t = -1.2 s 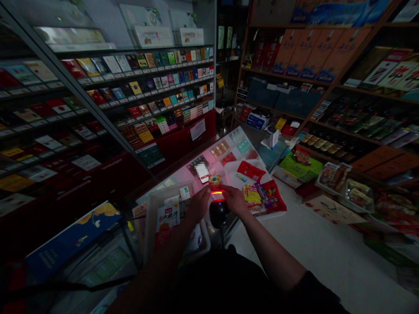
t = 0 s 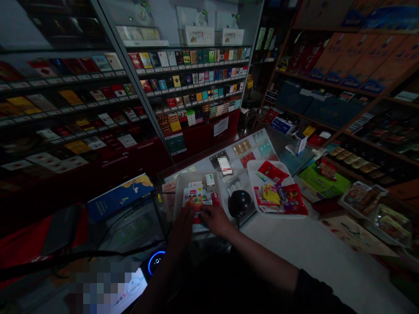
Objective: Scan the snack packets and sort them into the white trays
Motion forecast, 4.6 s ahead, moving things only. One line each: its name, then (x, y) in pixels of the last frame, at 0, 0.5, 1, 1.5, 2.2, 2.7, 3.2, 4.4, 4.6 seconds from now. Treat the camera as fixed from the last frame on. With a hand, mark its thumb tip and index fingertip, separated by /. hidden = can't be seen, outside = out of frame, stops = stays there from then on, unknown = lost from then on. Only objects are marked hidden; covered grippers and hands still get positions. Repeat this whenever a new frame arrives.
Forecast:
long purple snack bar: (282, 194) (282, 194) (282, 194) (282, 194) (283, 193) (280, 187) (274, 185) (251, 181) (249, 181)
left hand: (192, 212)/(195, 207) (192, 218)/(194, 213) (213, 219)/(211, 208) (265, 209)/(263, 202) unknown

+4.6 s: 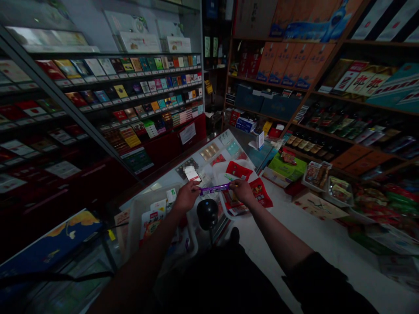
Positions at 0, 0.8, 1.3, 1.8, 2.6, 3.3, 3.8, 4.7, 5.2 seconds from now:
long purple snack bar: (215, 188) (215, 191) (212, 186) (186, 196) (168, 226) (174, 218) stops
large red snack packet: (261, 192) (261, 192) (261, 192) (261, 192) (261, 192) (261, 192) (261, 192) (256, 190) (249, 188)
left hand: (201, 191)/(200, 185) (199, 194)/(199, 188) (196, 190)/(195, 185) (167, 199)/(164, 195) (155, 214)/(154, 212) (169, 202)/(168, 200) (216, 194)/(214, 191) (267, 198)/(263, 195) unknown
right hand: (231, 185)/(229, 188) (232, 188)/(229, 189) (229, 183)/(228, 186) (207, 192)/(205, 195) (174, 249)/(176, 242) (181, 254)/(183, 254) (224, 216)/(221, 213) (268, 199)/(272, 200) (257, 202)/(258, 200)

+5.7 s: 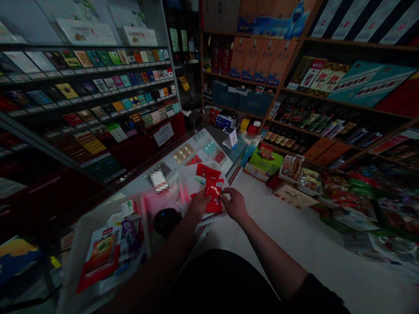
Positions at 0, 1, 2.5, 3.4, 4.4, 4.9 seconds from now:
large red snack packet: (213, 195) (187, 190) (154, 190) (156, 194) (89, 253) (78, 270)
right hand: (223, 196)/(222, 194) (200, 186)/(200, 184) (179, 194)/(178, 191) (181, 198)/(181, 194) (112, 264)/(118, 257) (101, 284)/(107, 279)

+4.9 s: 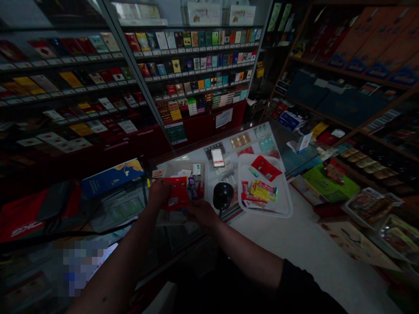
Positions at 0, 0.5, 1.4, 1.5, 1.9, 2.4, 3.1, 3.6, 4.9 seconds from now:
large red snack packet: (175, 194) (186, 195) stops
slim white snack packet: hidden hidden (256, 204) (256, 202) (261, 195) (257, 181) (229, 170) (222, 172) (220, 172)
left hand: (170, 182)/(168, 184) (193, 177)/(189, 171) unknown
right hand: (185, 210)/(186, 209) (220, 217)/(218, 213) (259, 203)/(260, 203) (259, 200)/(261, 202) (271, 199)/(268, 196) (271, 184)/(269, 181) (244, 173)/(242, 167) (236, 175)/(232, 169) (233, 175)/(229, 172)

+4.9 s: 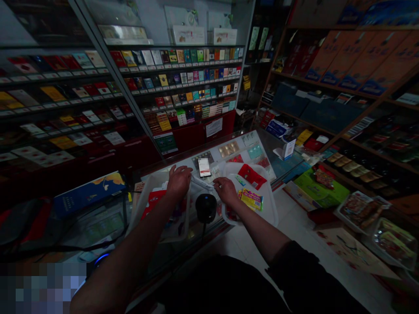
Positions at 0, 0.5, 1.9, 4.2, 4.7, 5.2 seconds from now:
slim white snack packet: (202, 183) (196, 180) (169, 220) hidden hidden hidden
yellow and pink snack packet: (251, 200) (251, 200) (251, 200) (256, 190) (233, 184) (204, 180)
left hand: (189, 176)/(193, 171) (182, 172)/(184, 167) (164, 208)/(162, 200) (240, 191)/(243, 185) (219, 186)/(223, 177) (196, 184)/(200, 174)
right hand: (217, 185)/(213, 183) (212, 185)/(206, 182) (177, 230)/(172, 227) (263, 201)/(259, 197) (243, 195)/(240, 189) (219, 190)/(215, 183)

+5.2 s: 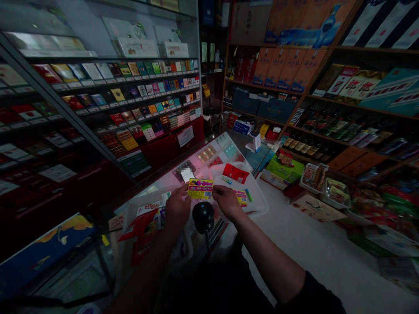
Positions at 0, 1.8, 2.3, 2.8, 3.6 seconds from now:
yellow and pink snack packet: (200, 188) (180, 196) (153, 223) (142, 253) (154, 254)
left hand: (189, 196)/(191, 186) (174, 210)/(168, 199) (148, 233)/(142, 224) (138, 266)/(133, 258) (150, 259)/(146, 255)
right hand: (213, 195)/(208, 189) (199, 200)/(195, 188) (172, 227)/(166, 216) (165, 255)/(158, 247) (168, 264)/(164, 259)

